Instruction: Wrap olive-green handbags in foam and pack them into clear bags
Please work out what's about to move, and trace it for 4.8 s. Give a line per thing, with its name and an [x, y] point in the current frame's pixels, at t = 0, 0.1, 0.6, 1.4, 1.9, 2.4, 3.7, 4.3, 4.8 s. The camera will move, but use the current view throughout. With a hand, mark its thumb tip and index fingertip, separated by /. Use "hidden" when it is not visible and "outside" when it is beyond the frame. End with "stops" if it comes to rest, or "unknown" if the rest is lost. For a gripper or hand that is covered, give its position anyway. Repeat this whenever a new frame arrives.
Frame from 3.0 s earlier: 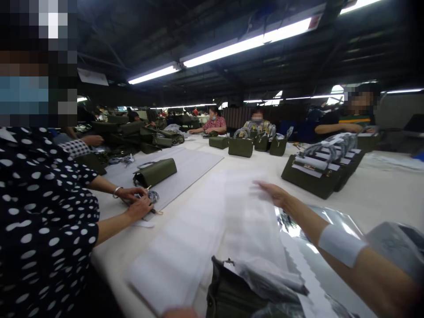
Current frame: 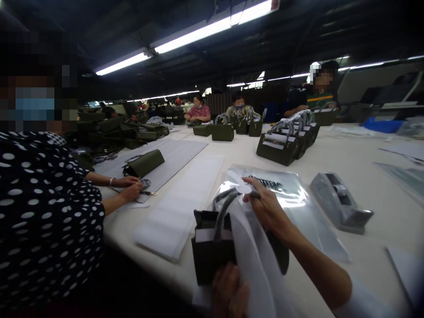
olive-green handbag: [229, 250] [226, 249] [260, 253] [305, 247] [307, 256] [308, 248] [315, 250] [312, 258] [318, 260]
white foam sheet: [255, 256] [263, 264] [261, 203] [290, 280] [285, 259] [282, 233] [283, 227] [282, 241] [279, 240]
left hand: [245, 305]/[248, 293] [240, 312]/[238, 295] [240, 292]/[245, 288] [295, 241]/[290, 234] [307, 235]/[307, 238] [319, 246]/[326, 252] [333, 248]/[340, 241] [344, 281]/[355, 275] [343, 282]/[362, 276]
right hand: [250, 196]/[242, 180] [248, 193]/[240, 181] [265, 175]/[263, 181] outside/[333, 299] outside/[328, 282] outside/[341, 283] [358, 276]/[369, 285] [370, 295]/[355, 264] [366, 288]/[353, 262]

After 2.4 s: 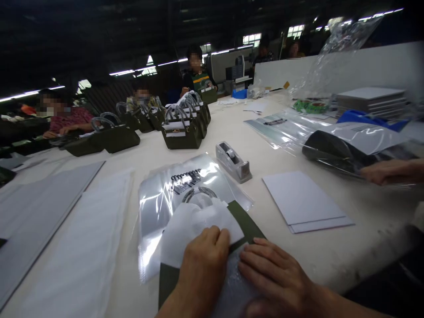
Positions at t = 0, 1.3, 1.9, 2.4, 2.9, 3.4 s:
olive-green handbag: [213, 252] [216, 254] [219, 261] [222, 260] [213, 258] [219, 257]
white foam sheet: [202, 234] [203, 231] [212, 242] [211, 241] [212, 235] [213, 238]
left hand: [220, 240]/[227, 242] [226, 241]/[229, 226] [244, 259]/[248, 246] [244, 263]/[250, 247] [246, 256]/[250, 247] [248, 266]/[252, 259]
right hand: outside/[241, 271] [249, 248]/[256, 248] [260, 255]/[246, 232] [257, 248]/[245, 230] [251, 252]/[249, 255] [255, 248]/[254, 249]

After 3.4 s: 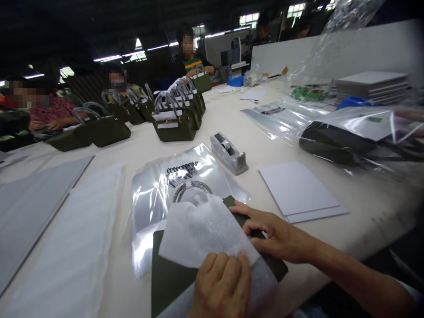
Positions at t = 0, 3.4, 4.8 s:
olive-green handbag: [212, 256] [205, 273] [200, 271]
white foam sheet: [205, 237] [199, 253] [196, 243]
left hand: [242, 267]/[247, 258] outside/[238, 278] [247, 307]/[244, 263]
right hand: [251, 245]/[249, 246] [251, 212]/[254, 218] [244, 271]/[254, 258]

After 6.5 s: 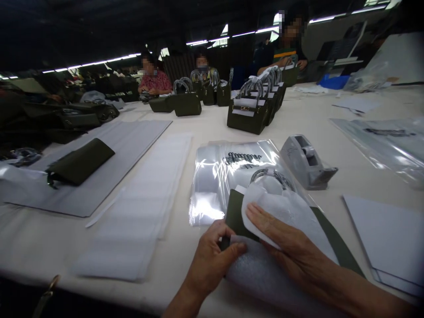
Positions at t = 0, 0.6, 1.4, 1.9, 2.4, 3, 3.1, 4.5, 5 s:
olive-green handbag: [285, 243] [272, 238] [271, 238] [277, 239] [274, 236] [270, 238] [268, 241] hidden [269, 243]
white foam sheet: [282, 231] [278, 241] [274, 246] [273, 229] [276, 229] [271, 228] [267, 231] hidden [269, 235]
left hand: [243, 245]/[237, 247] [239, 241]/[232, 232] [240, 237]/[233, 232] [239, 240]/[230, 241] [245, 237]/[245, 237] [234, 233]/[235, 224] [227, 229]/[230, 220] unknown

